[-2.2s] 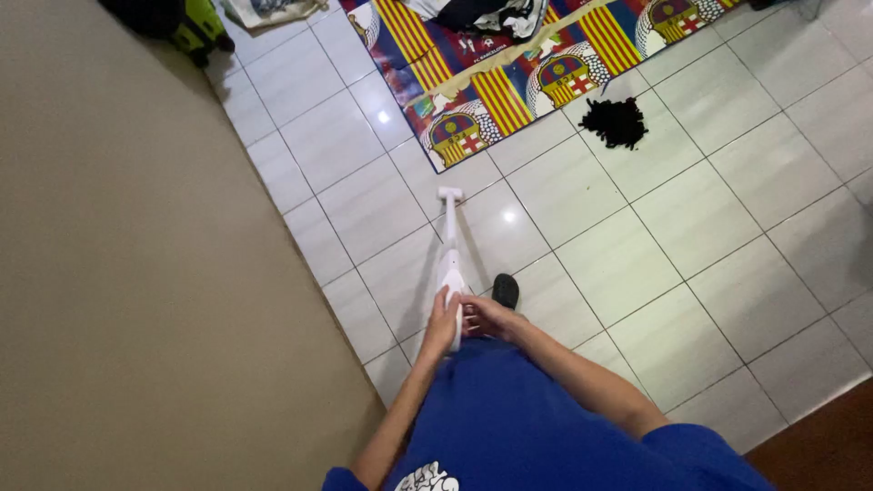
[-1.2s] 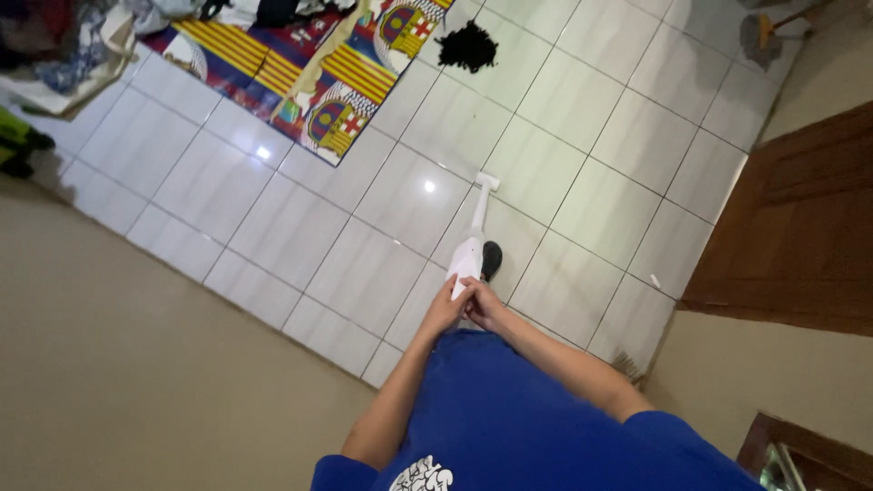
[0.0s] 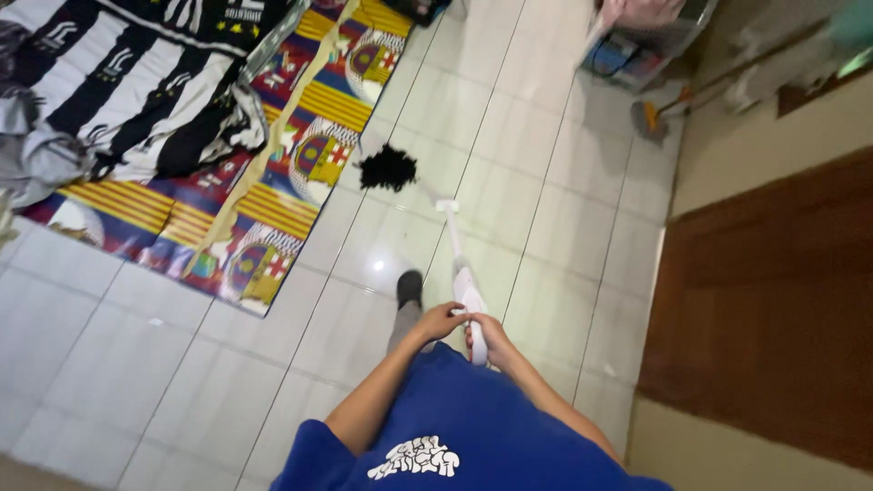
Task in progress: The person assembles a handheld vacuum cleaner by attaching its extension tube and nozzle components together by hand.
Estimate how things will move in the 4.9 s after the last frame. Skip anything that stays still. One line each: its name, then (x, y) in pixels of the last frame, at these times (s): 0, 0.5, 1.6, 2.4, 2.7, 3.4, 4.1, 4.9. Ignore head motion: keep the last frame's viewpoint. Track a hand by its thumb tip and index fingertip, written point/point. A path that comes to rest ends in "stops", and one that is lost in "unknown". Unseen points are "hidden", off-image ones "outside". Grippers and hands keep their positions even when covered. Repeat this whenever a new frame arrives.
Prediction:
white stick vacuum cleaner: (465, 284) (448, 198) (476, 50) outside outside outside outside outside
left hand: (471, 315)/(464, 305) (453, 218)/(448, 217) (495, 63)/(495, 73) outside outside outside outside outside
right hand: (471, 314)/(470, 326) (456, 221)/(457, 232) (487, 66)/(481, 68) outside outside outside outside outside

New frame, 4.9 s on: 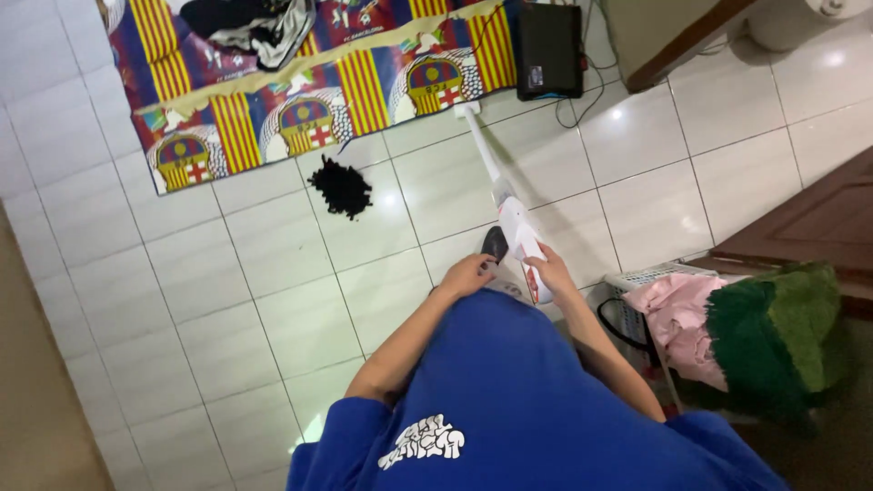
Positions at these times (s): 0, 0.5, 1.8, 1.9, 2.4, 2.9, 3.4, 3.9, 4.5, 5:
white stick vacuum cleaner: (513, 218) (482, 242) (424, 274) (418, 277) (410, 286) (377, 273) (323, 265) (272, 272) (225, 272) (155, 328)
left hand: (493, 277)/(494, 260) (465, 310)/(466, 293) (434, 329)/(431, 314) (433, 329)/(429, 314) (431, 331)/(429, 317) (402, 336)/(398, 322) (366, 341)/(361, 329) (301, 320)/(299, 309) (245, 341)/(243, 331) (188, 379)/(189, 365)
right hand: (526, 260)/(529, 241) (493, 274)/(494, 260) (444, 303)/(445, 291) (438, 304)/(440, 293) (435, 313)/(435, 299) (399, 283)/(400, 283) (343, 272)/(347, 272) (294, 291)/(301, 275) (242, 299)/(252, 280) (162, 347)/(177, 334)

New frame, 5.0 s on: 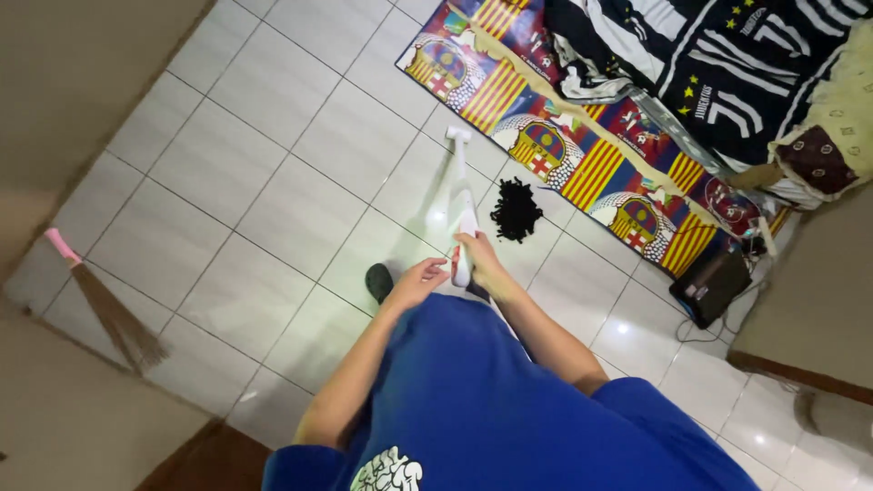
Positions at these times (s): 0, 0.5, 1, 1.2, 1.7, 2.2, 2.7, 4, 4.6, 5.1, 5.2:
white stick vacuum cleaner: (462, 215) (375, 203) (344, 155) (336, 107) (322, 32) outside outside outside outside outside outside
left hand: (447, 277)/(445, 263) (388, 268)/(368, 236) (353, 213)/(338, 185) (339, 163)/(326, 132) (317, 85)/(305, 53) outside outside outside outside outside outside
right hand: (457, 236)/(462, 234) (374, 233)/(375, 228) (338, 177)/(345, 174) (327, 131)/(335, 129) (310, 48)/(314, 51) outside outside outside outside outside outside

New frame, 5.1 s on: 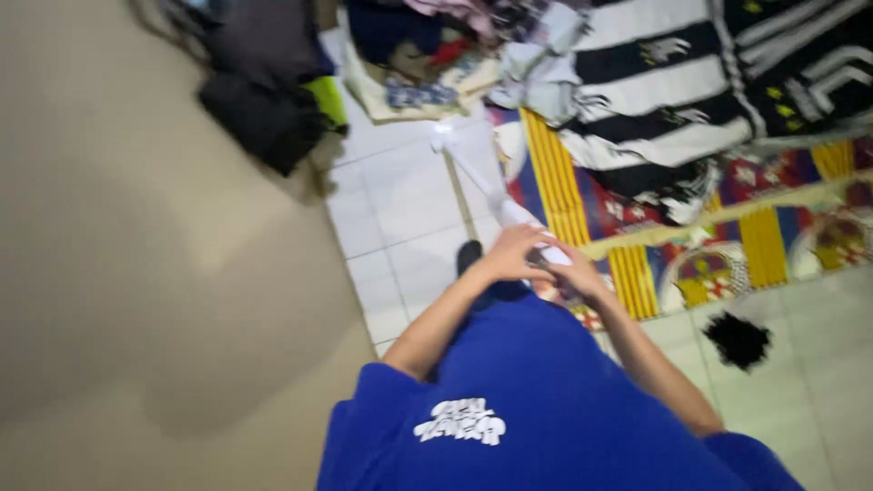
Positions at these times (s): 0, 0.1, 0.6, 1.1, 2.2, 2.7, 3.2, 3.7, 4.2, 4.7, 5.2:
white stick vacuum cleaner: (518, 218) (506, 218) (441, 197) (422, 198) (422, 252) (505, 329) (524, 421) (503, 487) outside outside outside
left hand: (549, 280)/(553, 240) (550, 278)/(552, 241) (486, 243)/(478, 212) (462, 229)/(455, 220) (422, 261)/(430, 241) (511, 338)/(517, 323) (517, 444)/(520, 423) outside outside outside outside
right hand: (548, 267)/(545, 246) (548, 264)/(541, 239) (474, 229)/(471, 203) (444, 226)/(442, 200) (454, 264)/(436, 240) (520, 358)/(500, 324) (528, 451)/(508, 409) outside/(495, 482) outside outside outside

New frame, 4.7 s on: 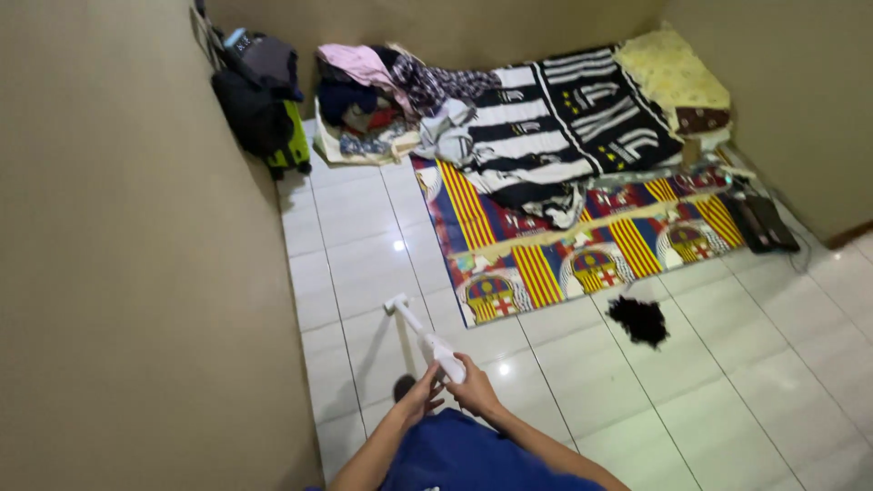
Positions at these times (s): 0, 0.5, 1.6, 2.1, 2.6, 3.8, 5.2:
white stick vacuum cleaner: (442, 355) (494, 442) (414, 337) (393, 283) (394, 204) (395, 125) (383, 237)
left hand: (438, 360)/(445, 360) (496, 454)/(494, 446) (387, 363)/(404, 379) (354, 316)/(367, 326) (357, 223)/(366, 232) (397, 140)/(407, 147) (373, 267)/(374, 272)
right hand: (449, 385)/(454, 354) (503, 487)/(511, 448) (415, 391)/(429, 359) (394, 325)/(409, 303) (394, 232)/(407, 220) (385, 137)/(401, 138) (343, 251)/(366, 252)

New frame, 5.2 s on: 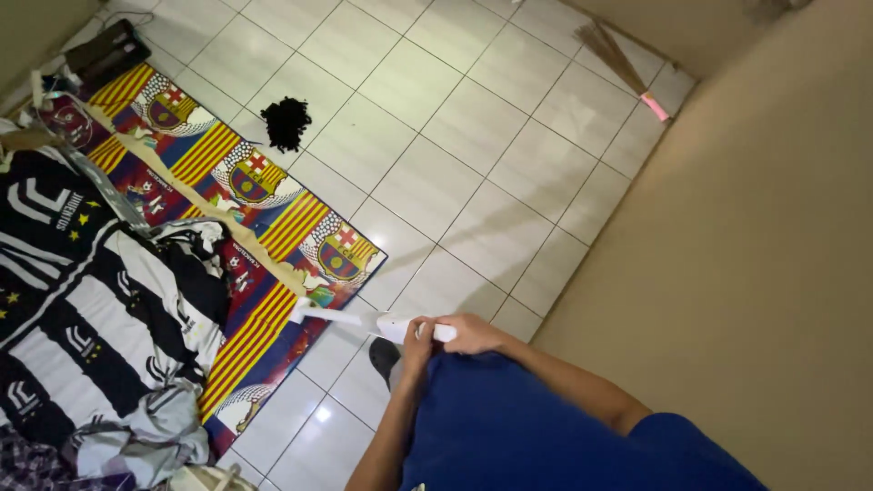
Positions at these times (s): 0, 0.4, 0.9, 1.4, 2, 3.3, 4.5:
white stick vacuum cleaner: (396, 327) (385, 308) (346, 281) (290, 240) (251, 177) (174, 41) outside
left hand: (431, 316)/(431, 317) (422, 308)/(421, 306) (383, 277)/(387, 278) (321, 233)/(328, 234) (283, 173)/(287, 168) (210, 33)/(207, 42) outside
right hand: (447, 344)/(430, 323) (436, 340)/(424, 310) (385, 306)/(382, 283) (322, 262)/(322, 241) (281, 190)/(271, 173) (213, 51)/(198, 42) outside

